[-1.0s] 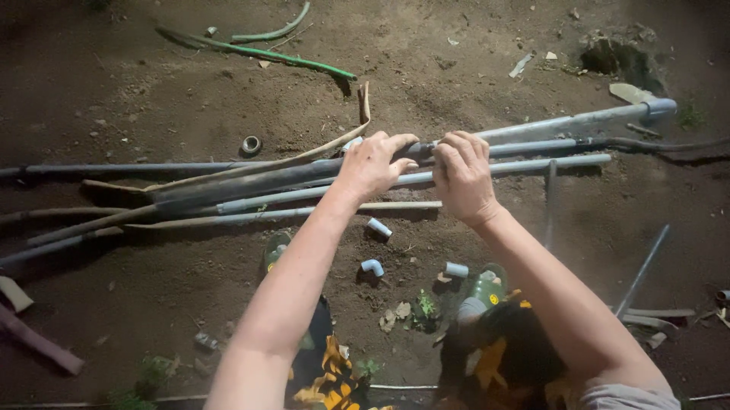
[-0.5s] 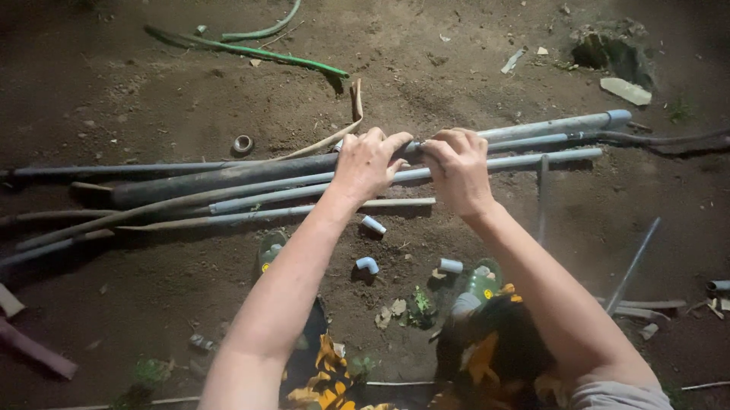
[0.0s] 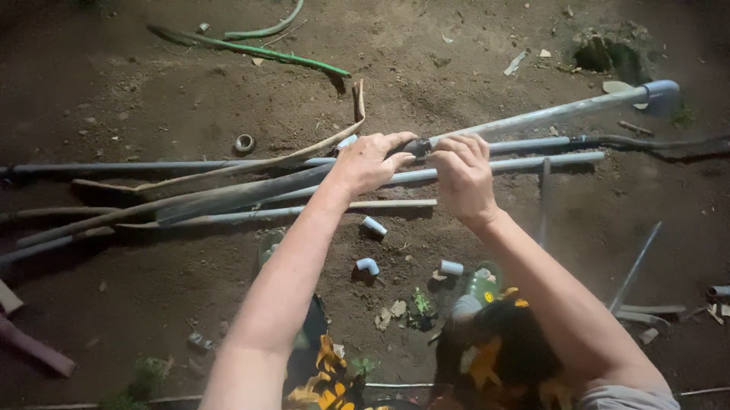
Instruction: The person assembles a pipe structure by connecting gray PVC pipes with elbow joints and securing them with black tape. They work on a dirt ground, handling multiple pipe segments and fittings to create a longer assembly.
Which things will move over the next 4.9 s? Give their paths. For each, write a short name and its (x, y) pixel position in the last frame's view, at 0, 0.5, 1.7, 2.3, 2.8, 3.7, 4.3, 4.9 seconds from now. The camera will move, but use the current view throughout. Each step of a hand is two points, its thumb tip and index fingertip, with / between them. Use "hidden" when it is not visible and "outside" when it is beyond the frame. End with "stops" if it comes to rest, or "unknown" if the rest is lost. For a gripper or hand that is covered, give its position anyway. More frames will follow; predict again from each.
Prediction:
gray PVC pipe assembly with elbow and dark sleeve: (413, 148) (413, 147) (427, 152) (424, 165) (420, 172) (431, 171) stops
left hand: (413, 155)/(417, 136) (404, 144)/(410, 137) (418, 148)/(421, 139) (428, 168)/(427, 156) (423, 183)/(431, 162) (429, 179)/(440, 172) (433, 176)/(450, 171) (432, 164)/(443, 163)
right hand: (433, 158)/(428, 160) (437, 170)/(431, 173) (454, 176)/(445, 180) (453, 167)/(454, 166) (451, 169)/(449, 167) (461, 176)/(459, 169) (463, 177)/(462, 170) (456, 185)/(455, 168)

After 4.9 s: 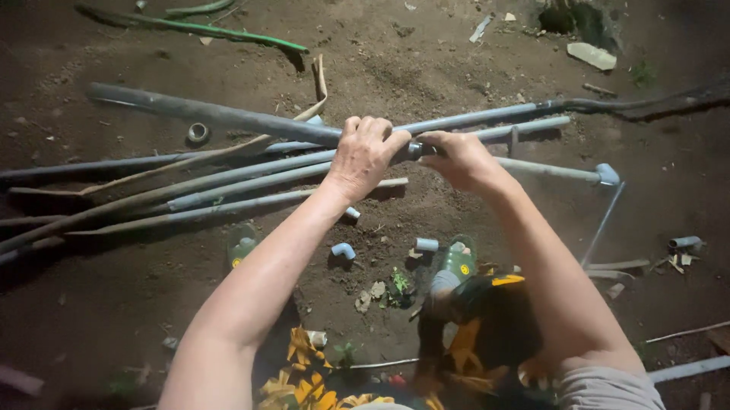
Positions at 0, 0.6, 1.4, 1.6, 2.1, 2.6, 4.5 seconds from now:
gray PVC pipe assembly with elbow and dark sleeve: (394, 147) (379, 152) (380, 151) (378, 150) (373, 152) (349, 141) (298, 150)
thin dark hacksaw blade: (512, 157) (512, 157) (512, 157) (512, 157) (512, 157) (512, 157) (508, 196)
left hand: (393, 142)/(403, 141) (372, 166)/(373, 148) (371, 149)/(381, 145) (377, 147)/(384, 146) (364, 167)/(365, 145) (338, 157)/(349, 134) (267, 160)/(265, 144)
right hand: (419, 163)/(417, 145) (405, 160)/(404, 144) (406, 165)/(402, 148) (406, 171)/(401, 148) (412, 178)/(412, 152) (387, 176)/(388, 135) (497, 238)/(506, 237)

